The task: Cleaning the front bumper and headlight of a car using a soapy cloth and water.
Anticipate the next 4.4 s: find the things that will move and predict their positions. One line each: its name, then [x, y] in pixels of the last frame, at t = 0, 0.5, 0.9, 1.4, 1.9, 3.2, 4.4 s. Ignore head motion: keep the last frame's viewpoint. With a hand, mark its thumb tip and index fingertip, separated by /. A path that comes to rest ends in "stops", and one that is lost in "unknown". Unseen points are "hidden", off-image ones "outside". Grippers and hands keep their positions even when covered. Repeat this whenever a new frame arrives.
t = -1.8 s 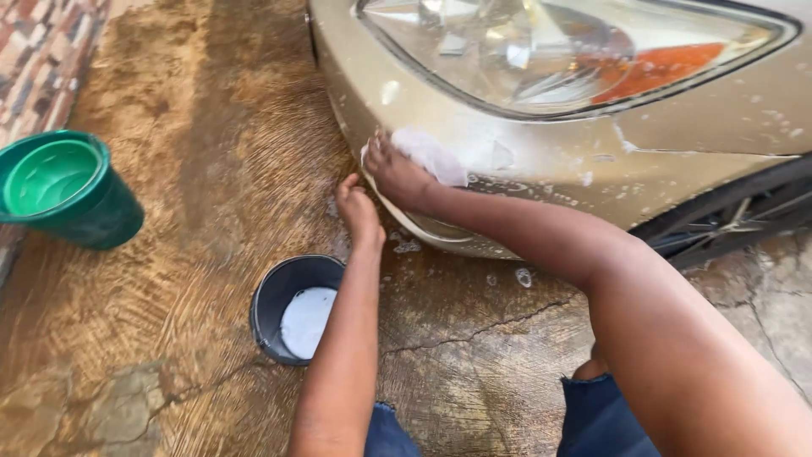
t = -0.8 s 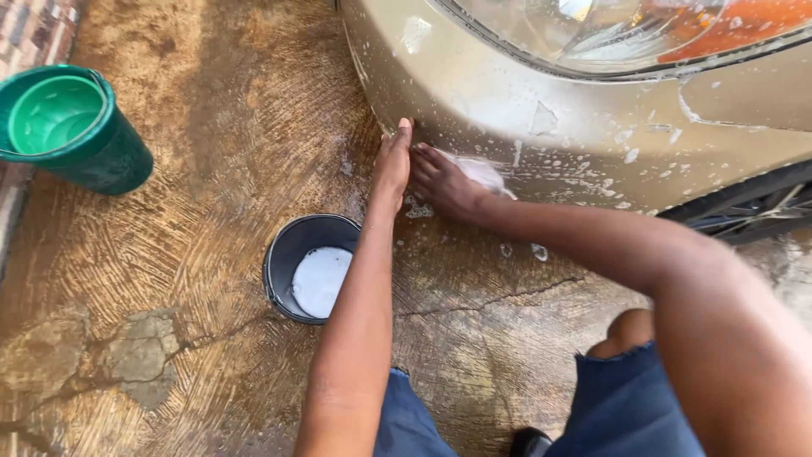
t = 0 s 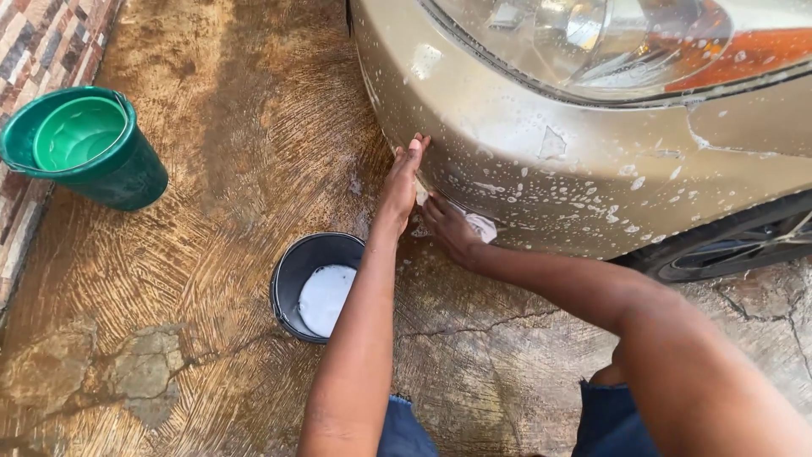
white cleaning cloth: [476, 225] [497, 221] [434, 187] [451, 213] hidden [572, 168] [720, 203]
left hand: [413, 142]/[423, 135] [414, 143]/[423, 134] [416, 142]/[422, 133] [425, 143]/[421, 132] [433, 146]/[428, 133] [433, 157]/[434, 143] [449, 178]/[429, 135]
right hand: [438, 240]/[424, 209] [477, 242]/[465, 237] [402, 191]/[402, 159] [418, 208]/[406, 179] [488, 246]/[465, 237] [560, 173]/[578, 139] [761, 180]/outside

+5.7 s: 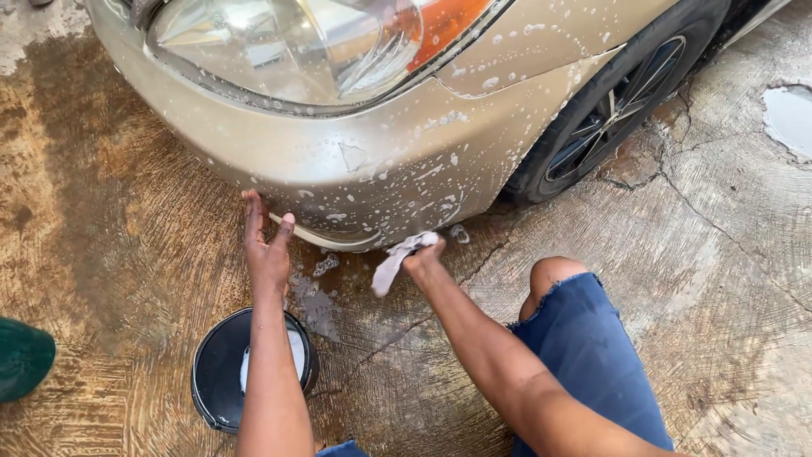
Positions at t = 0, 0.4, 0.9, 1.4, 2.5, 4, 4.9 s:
white cleaning cloth: [398, 258] [379, 245] [461, 88] [504, 91] [342, 35] [253, 109] [299, 156]
right hand: [436, 234]/[413, 217] [396, 206]/[356, 216] [483, 67]/[494, 40] [491, 92]/[538, 59] [265, 9]/[282, 13] [189, 161]/[183, 104] [235, 196]/[216, 145]

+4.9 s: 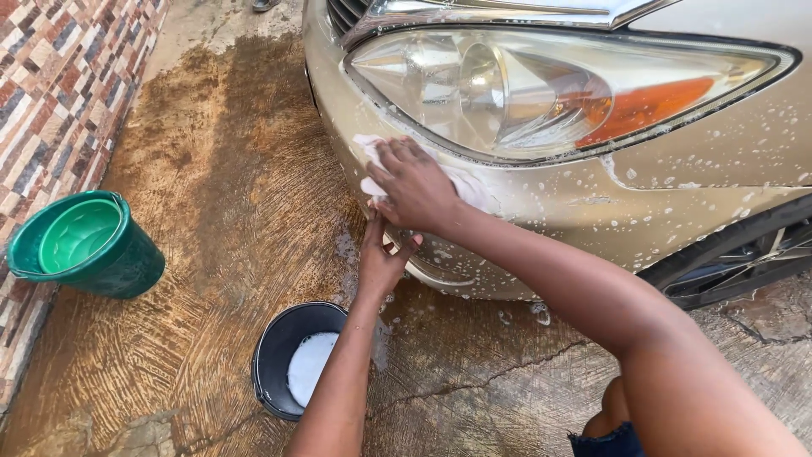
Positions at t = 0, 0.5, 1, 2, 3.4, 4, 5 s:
white cleaning cloth: [438, 182] [534, 202] [572, 153] [452, 138] [451, 205] [439, 242] [411, 205]
left hand: [422, 238]/[381, 203] [426, 238]/[383, 199] [429, 233]/[389, 195] [426, 227]/[391, 192] [406, 208]/[391, 188] [393, 202]/[390, 212] [368, 194]/[397, 184]
right hand: [376, 205]/[372, 159] [524, 227]/[517, 183] [562, 166]/[565, 123] [388, 146]/[384, 109] [453, 155]/[461, 147] [436, 243]/[439, 218] [446, 242]/[456, 182]

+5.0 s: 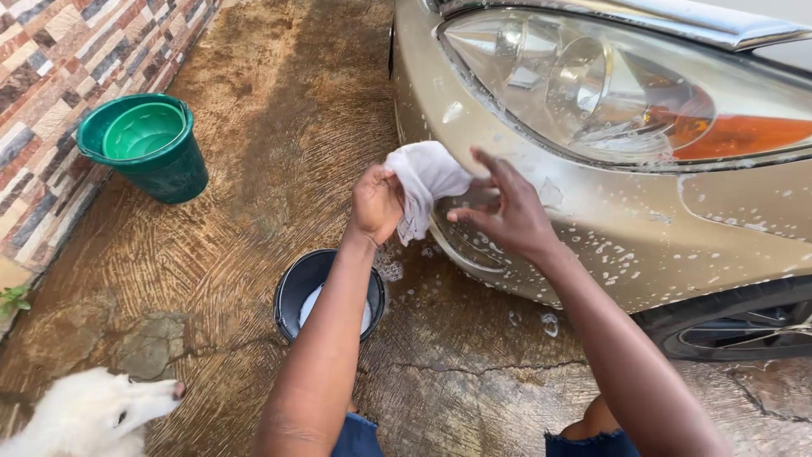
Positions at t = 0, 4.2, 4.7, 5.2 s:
white cleaning cloth: [422, 180] [449, 224] [486, 262] [469, 238]
left hand: [384, 163]/[412, 158] [430, 188]/[434, 182] [476, 219]/[500, 227] [459, 191]/[501, 202]
right hand: [453, 214]/[471, 161] [740, 71]/[733, 82] [736, 67]/[792, 9] [537, 207]/[531, 213]

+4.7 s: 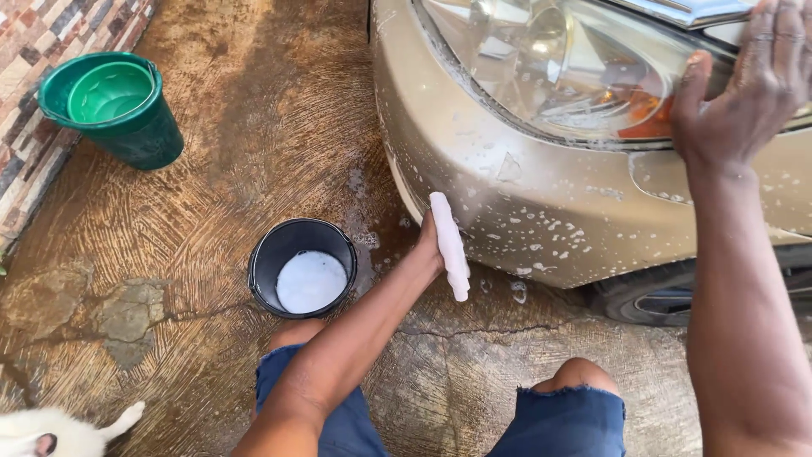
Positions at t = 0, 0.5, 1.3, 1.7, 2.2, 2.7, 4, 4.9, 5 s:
white cleaning cloth: [449, 244] [425, 222] [419, 220] [423, 203] [460, 208] [463, 191] [427, 199] [463, 207] [462, 200]
left hand: [441, 199]/[466, 209] [417, 172]/[459, 187] [416, 196]/[440, 202] [375, 176]/[410, 155] [428, 185]/[429, 179] [435, 167]/[440, 167] [364, 139]/[342, 105] [362, 216]/[365, 163] [350, 196]/[355, 147]
right hand: [707, 57]/outside [496, 193]/[491, 199] [436, 221]/[439, 213] [471, 202]/[482, 196] [495, 197]/[503, 194] [493, 188]/[502, 187] [525, 175]/[507, 165] [574, 157]/[558, 138] [579, 155]/[562, 136]

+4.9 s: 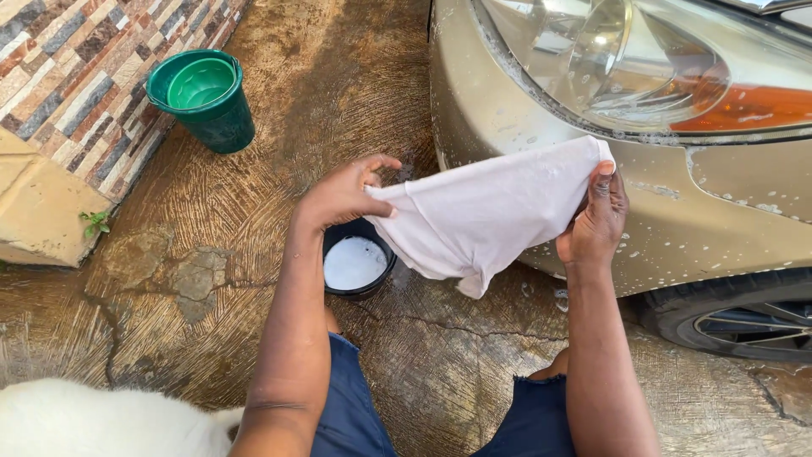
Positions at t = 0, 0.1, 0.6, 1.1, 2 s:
white cleaning cloth: [488, 213] [488, 207] [455, 196] [471, 205] [458, 245]
left hand: [392, 215]/[399, 167] [383, 196]/[391, 151] [349, 118]/[335, 114] [379, 184]/[381, 123] [375, 198]/[369, 157]
right hand: [604, 170]/[591, 152] [609, 169]/[594, 149] [533, 195]/[566, 145] [556, 182]/[584, 147] [565, 190]/[561, 181]

